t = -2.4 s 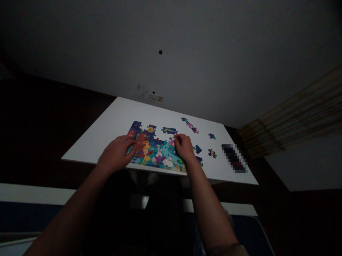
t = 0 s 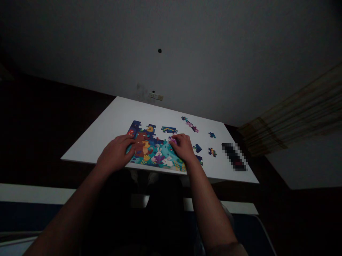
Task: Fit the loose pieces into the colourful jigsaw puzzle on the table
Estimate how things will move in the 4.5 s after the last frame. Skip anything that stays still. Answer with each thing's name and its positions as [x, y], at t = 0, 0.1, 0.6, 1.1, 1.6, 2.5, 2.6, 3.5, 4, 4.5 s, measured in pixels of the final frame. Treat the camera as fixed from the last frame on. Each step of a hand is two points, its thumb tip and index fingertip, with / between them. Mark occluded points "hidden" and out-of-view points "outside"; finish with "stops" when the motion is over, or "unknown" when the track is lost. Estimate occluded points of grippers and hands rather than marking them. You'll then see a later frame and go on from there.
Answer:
right hand: [171, 142]/[172, 138] [171, 142]/[172, 138] [179, 140]/[176, 137] [174, 141]/[173, 136] [174, 139]/[174, 136] [173, 140]/[173, 138] [173, 141]/[173, 138] [174, 141]/[173, 138] stops

